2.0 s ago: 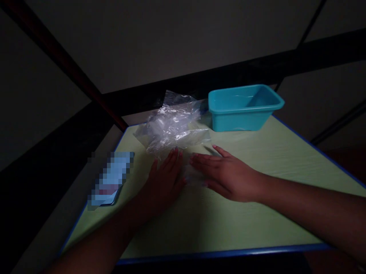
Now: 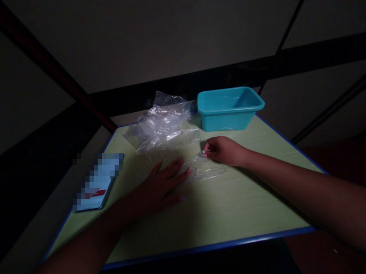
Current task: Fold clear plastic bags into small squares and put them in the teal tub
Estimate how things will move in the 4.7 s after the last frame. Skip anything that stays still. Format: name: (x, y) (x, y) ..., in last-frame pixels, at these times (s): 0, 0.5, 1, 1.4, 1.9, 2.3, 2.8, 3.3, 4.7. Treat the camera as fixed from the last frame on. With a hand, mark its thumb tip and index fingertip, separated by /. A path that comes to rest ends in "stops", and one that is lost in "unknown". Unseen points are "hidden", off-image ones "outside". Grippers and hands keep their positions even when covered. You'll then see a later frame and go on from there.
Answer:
right hand: (203, 155)/(206, 156) (203, 154)/(206, 156) (203, 158)/(203, 158) (206, 163)/(205, 164) (201, 157)/(203, 160) (201, 157)/(201, 159) (206, 162)/(202, 165) (201, 158)/(199, 158) (207, 161)/(208, 165)

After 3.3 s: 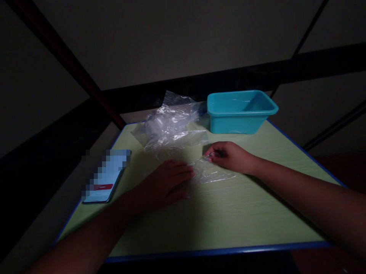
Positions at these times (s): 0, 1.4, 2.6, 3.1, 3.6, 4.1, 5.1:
left hand: (190, 195)/(196, 175) (189, 191)/(194, 170) (193, 198)/(201, 168) (194, 198)/(200, 167) stops
right hand: (207, 159)/(206, 160) (213, 163)/(215, 167) (218, 151)/(213, 153) (201, 197)/(200, 163) (210, 192)/(213, 158) (202, 184)/(200, 157) (204, 188)/(203, 158)

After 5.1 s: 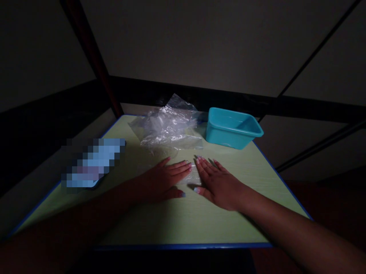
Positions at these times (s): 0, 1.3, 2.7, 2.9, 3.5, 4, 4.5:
left hand: (186, 198)/(193, 170) (187, 199)/(193, 168) (178, 186)/(184, 165) (179, 187)/(185, 165) (191, 193)/(195, 169) (191, 193)/(195, 170) (189, 190)/(193, 164)
right hand: (193, 189)/(196, 162) (193, 187)/(193, 160) (202, 163)/(202, 167) (202, 164)/(202, 169) (204, 165)/(201, 169) (200, 168)/(194, 160) (195, 187)/(192, 161)

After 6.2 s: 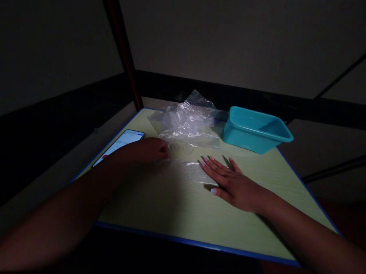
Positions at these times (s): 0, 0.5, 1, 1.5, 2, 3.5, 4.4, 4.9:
clear plastic bag: (185, 171) (183, 170) (189, 170) (190, 168) (194, 166) (209, 172) (210, 169) (210, 165)
left hand: (168, 157)/(163, 158) (167, 161)/(164, 160) (175, 160)/(178, 155) (172, 154)/(170, 150) (191, 150)/(185, 147) (221, 157)/(218, 156) (240, 244)/(236, 193) (234, 224)/(227, 183)

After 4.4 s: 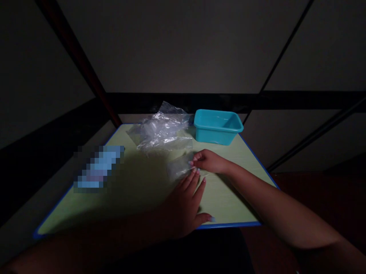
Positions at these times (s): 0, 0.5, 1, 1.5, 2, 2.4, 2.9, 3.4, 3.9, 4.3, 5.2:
left hand: (211, 222)/(206, 182) (206, 208)/(199, 176) (210, 215)/(205, 182) (209, 215)/(202, 181) (209, 227)/(212, 189) (207, 227)/(212, 186) (208, 211)/(204, 175) (203, 196)/(192, 170) unknown
right hand: (187, 165)/(195, 170) (191, 157)/(198, 163) (196, 164)/(198, 167) (197, 168)/(201, 170) (199, 171)/(202, 171) (200, 173)/(204, 173) (202, 173)/(204, 173) (197, 165)/(198, 160) (197, 164)/(196, 160) (197, 160)/(201, 165) (192, 161)/(189, 149)

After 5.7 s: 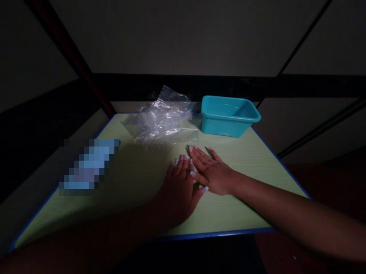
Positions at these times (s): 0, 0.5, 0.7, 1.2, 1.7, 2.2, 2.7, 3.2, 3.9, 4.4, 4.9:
left hand: (203, 187)/(193, 166) (185, 182)/(181, 161) (187, 191)/(188, 169) (175, 185)/(180, 177) (173, 199)/(184, 180) (167, 183)/(185, 163) (171, 180)/(183, 160) (175, 197)/(186, 177) (175, 197)/(185, 180) (174, 195)/(186, 181) (178, 193)/(185, 180)
right hand: (189, 173)/(188, 152) (186, 178)/(186, 151) (186, 178)/(187, 152) (190, 178)/(189, 153) (193, 183)/(185, 156) (193, 195)/(181, 171) (195, 203)/(179, 180) (195, 205)/(182, 167) (197, 178)/(196, 151) (197, 182)/(193, 157) (201, 174)/(201, 147)

